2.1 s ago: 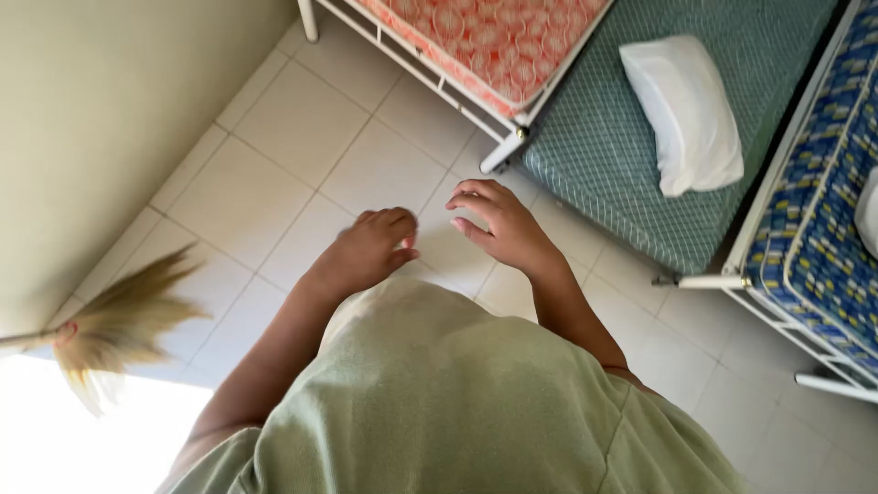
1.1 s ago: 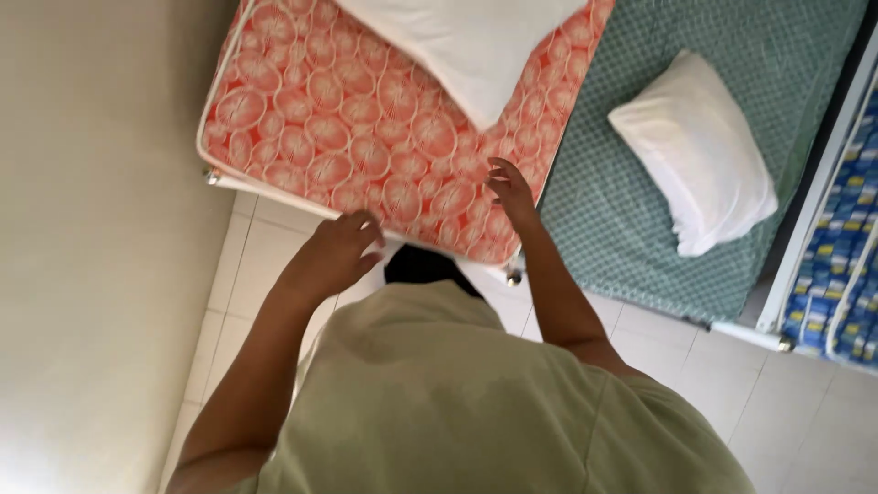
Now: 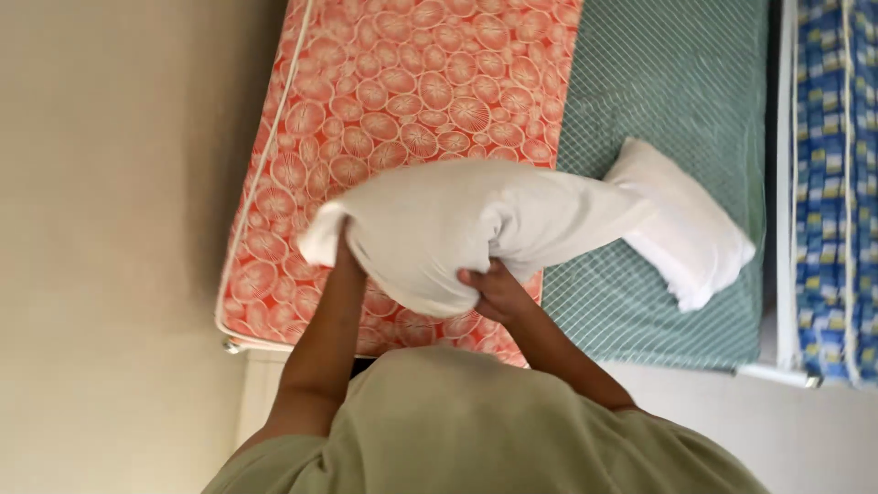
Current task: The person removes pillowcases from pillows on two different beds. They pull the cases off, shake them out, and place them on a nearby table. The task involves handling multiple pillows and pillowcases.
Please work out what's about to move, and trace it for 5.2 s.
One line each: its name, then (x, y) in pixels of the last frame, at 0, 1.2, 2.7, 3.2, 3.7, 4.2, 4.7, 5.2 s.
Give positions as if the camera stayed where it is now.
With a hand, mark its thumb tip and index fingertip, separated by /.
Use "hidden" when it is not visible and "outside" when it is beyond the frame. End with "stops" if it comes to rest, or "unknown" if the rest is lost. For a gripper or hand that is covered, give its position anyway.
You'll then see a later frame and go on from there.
white pillowcase: (460, 226) (471, 251) (452, 210) (460, 202) (476, 231) (475, 229) (469, 260) (465, 262)
blue pillow with Z pattern: hidden hidden (489, 286) (508, 280) (501, 329) (492, 340) (489, 380) (496, 372)
left hand: (327, 213)/(371, 234) (381, 288)/(385, 274) (417, 355)/(421, 334) (414, 322)/(430, 305) (417, 267)/(426, 260) (486, 257)/(477, 248) (480, 304)/(458, 296) (464, 296)/(457, 292)
right hand: (459, 276)/(454, 253) (432, 353)/(461, 313) (447, 357)/(479, 384) (519, 319)/(512, 339) (501, 388)/(515, 415) (514, 365)/(516, 363) (514, 316)/(526, 290) (506, 291)/(558, 281)

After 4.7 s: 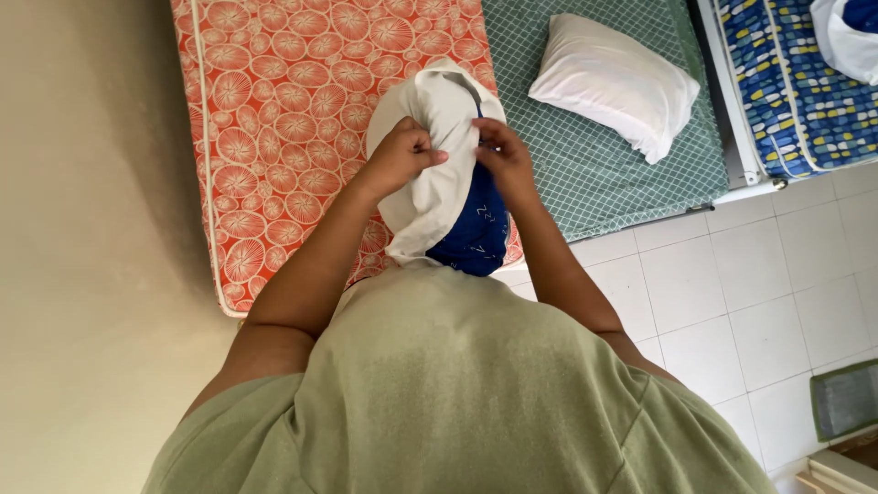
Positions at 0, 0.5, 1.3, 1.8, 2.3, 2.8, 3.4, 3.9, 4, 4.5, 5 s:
white pillowcase: (428, 151) (426, 159) (415, 158) (405, 161) (387, 162) (358, 141) (458, 196) (471, 227) (498, 226) (484, 197) (503, 167)
blue pillow with Z pattern: (473, 220) (478, 215) (463, 208) (481, 188) (451, 178) (419, 107) (370, 121) (375, 143) (381, 147) (395, 150) (361, 153)
left hand: (443, 159)/(424, 162) (431, 169)/(423, 166) (403, 122)/(400, 118) (420, 104)/(412, 80) (447, 157)/(435, 125) (479, 225)/(503, 149) (479, 118)/(452, 123) (471, 120)/(424, 139) (454, 109)/(414, 135) (378, 99)/(381, 58) (422, 189)/(429, 141)
right hand: (474, 153)/(475, 123) (461, 139)/(501, 112) (484, 221)/(505, 228) (515, 177)/(545, 164) (465, 190)/(485, 153) (484, 194)/(500, 198) (487, 151)/(493, 138) (531, 181)/(547, 184) (554, 198)/(558, 198) (509, 156)/(505, 145) (454, 190)/(475, 174)

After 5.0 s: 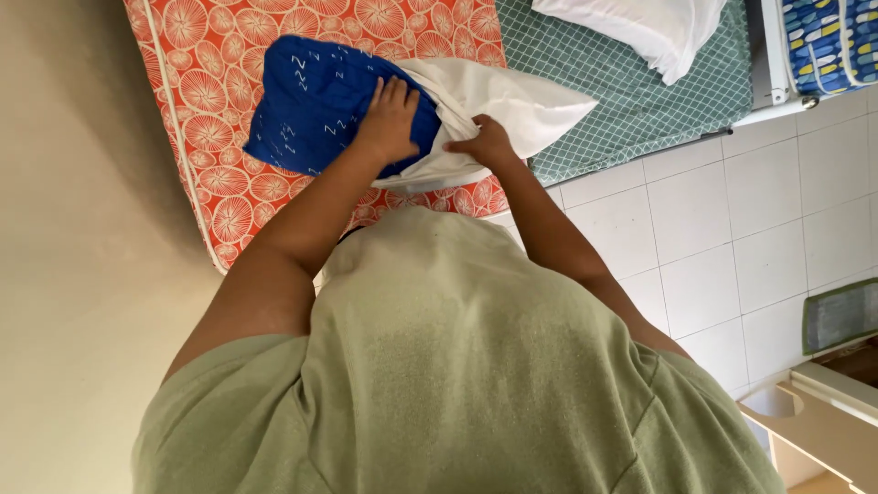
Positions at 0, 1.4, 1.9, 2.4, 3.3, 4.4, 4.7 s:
white pillowcase: (501, 117) (495, 32) (464, 155) (484, 143) (547, 77) (476, 178) (533, 240)
blue pillow with Z pattern: (339, 110) (361, 145) (338, 103) (325, 156) (293, 68) (315, 82) (315, 82)
left hand: (411, 147)/(416, 91) (351, 178)/(337, 169) (435, 168)/(421, 99) (442, 168)/(434, 158) (241, 32)/(225, 24) (417, 198)/(420, 179) (489, 231)/(500, 215)
right hand: (446, 146)/(469, 125) (560, 49)/(547, 19) (477, 137)/(455, 107) (489, 121)/(498, 112) (509, 90)/(517, 58) (536, 178)/(543, 157) (600, 267)/(634, 252)

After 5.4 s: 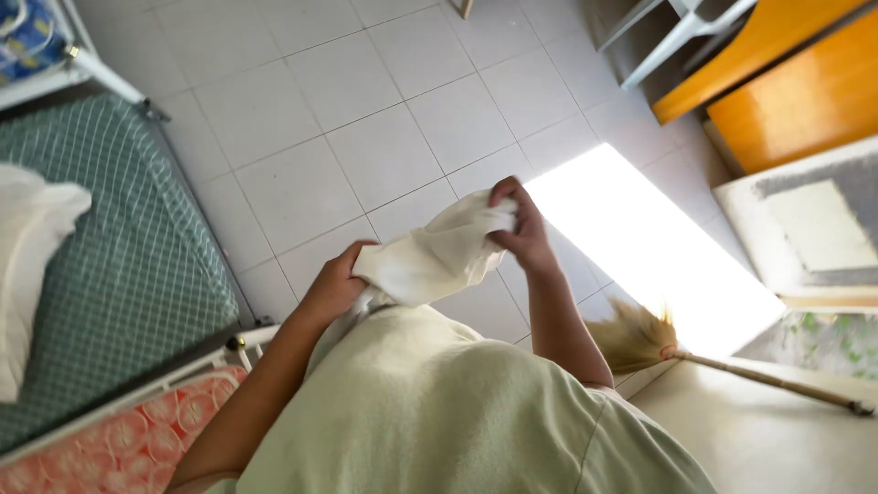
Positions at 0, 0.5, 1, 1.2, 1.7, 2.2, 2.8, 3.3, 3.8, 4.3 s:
white pillowcase: (432, 254) (479, 101) outside outside outside outside outside outside outside outside
left hand: (365, 286)/(380, 246) (474, 106)/(484, 96) outside outside outside outside outside outside outside outside
right hand: (484, 236)/(489, 206) (484, 87)/(492, 72) (597, 23)/(637, 7) (667, 45)/(637, 39) outside outside outside outside outside outside

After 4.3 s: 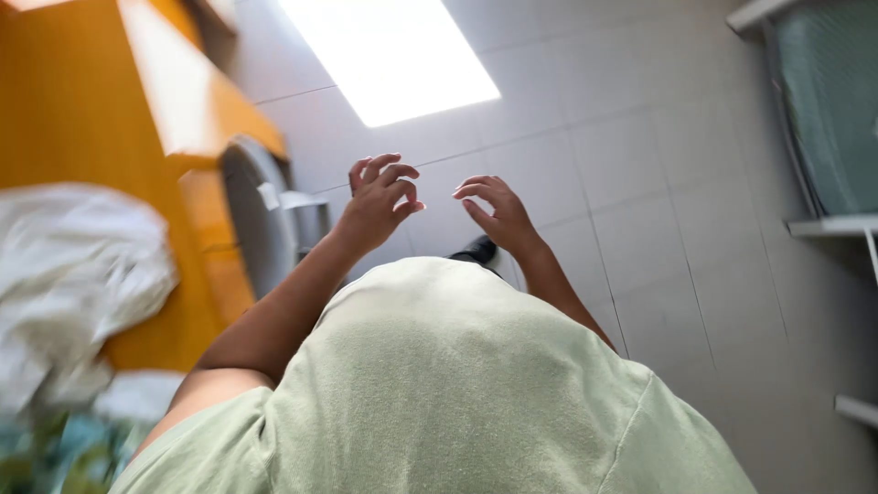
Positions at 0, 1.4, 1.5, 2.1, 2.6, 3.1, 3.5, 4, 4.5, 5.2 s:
white pillowcase: hidden hidden hidden (768, 193) (768, 193) (769, 192) (814, 158) (848, 161) (857, 137) (791, 46)
left hand: (426, 208)/(409, 205) (821, 134)/(817, 130) (831, 146)/(833, 147) outside outside (869, 148)/(865, 146) outside outside outside outside
right hand: (464, 204)/(458, 200) (833, 186)/(836, 183) (848, 198)/(857, 191) outside (801, 197)/(797, 197) (808, 171)/(807, 174) (875, 167)/(872, 167) outside outside outside

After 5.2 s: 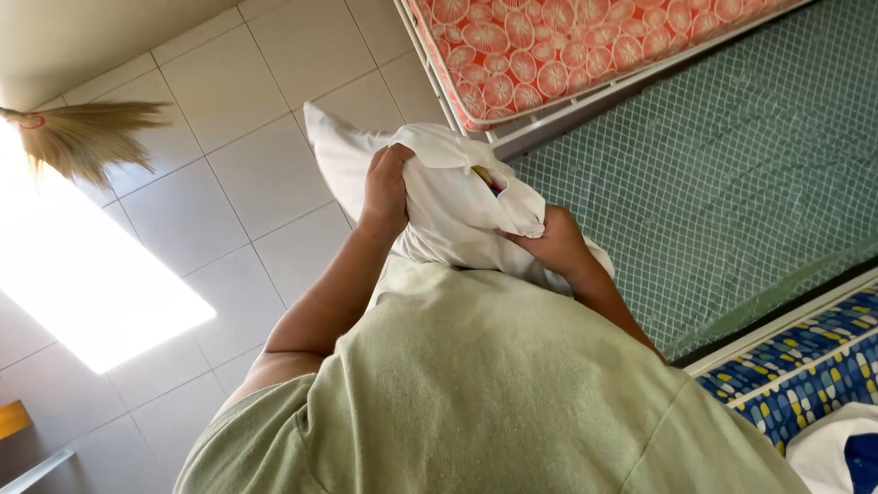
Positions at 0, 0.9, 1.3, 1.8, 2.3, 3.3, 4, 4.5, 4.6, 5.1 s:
white pillowcase: (446, 199) outside outside (552, 7) (546, 38) outside (578, 20) (530, 53) (534, 47) outside
rainbow striped pillow: (487, 180) outside outside outside outside outside outside outside outside outside
left hand: (409, 148)/(411, 157) outside outside outside outside outside outside outside outside outside
right hand: (505, 236)/(513, 223) outside outside outside outside outside outside (634, 58)/(636, 69) (636, 53)/(630, 47) outside

